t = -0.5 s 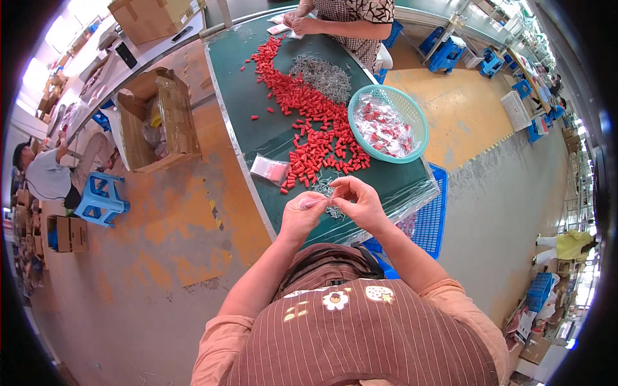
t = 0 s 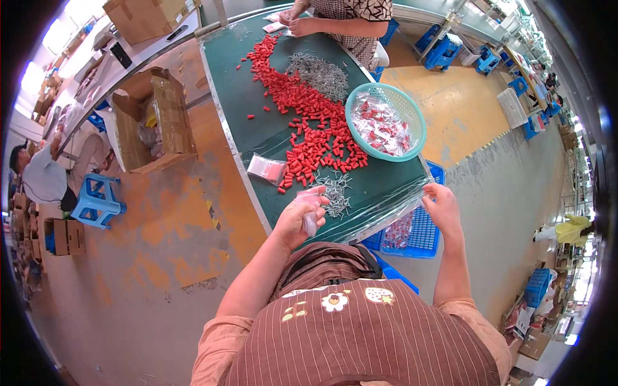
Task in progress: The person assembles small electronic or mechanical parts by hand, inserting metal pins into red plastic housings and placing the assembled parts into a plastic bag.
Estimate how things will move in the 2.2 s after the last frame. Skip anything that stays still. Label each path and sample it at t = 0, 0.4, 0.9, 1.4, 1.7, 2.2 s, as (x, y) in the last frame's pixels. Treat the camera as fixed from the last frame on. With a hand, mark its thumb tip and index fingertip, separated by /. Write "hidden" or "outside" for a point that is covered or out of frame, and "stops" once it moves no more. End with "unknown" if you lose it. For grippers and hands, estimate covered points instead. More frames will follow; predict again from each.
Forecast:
left hand: (318, 204)/(324, 189) (335, 213)/(340, 203) (317, 205)/(318, 199) (325, 208)/(324, 208) (324, 213)/(323, 213) (329, 211)/(323, 214)
right hand: (423, 197)/(423, 190) (338, 206)/(336, 195) (340, 200)/(338, 198) (338, 201)/(333, 192) stops

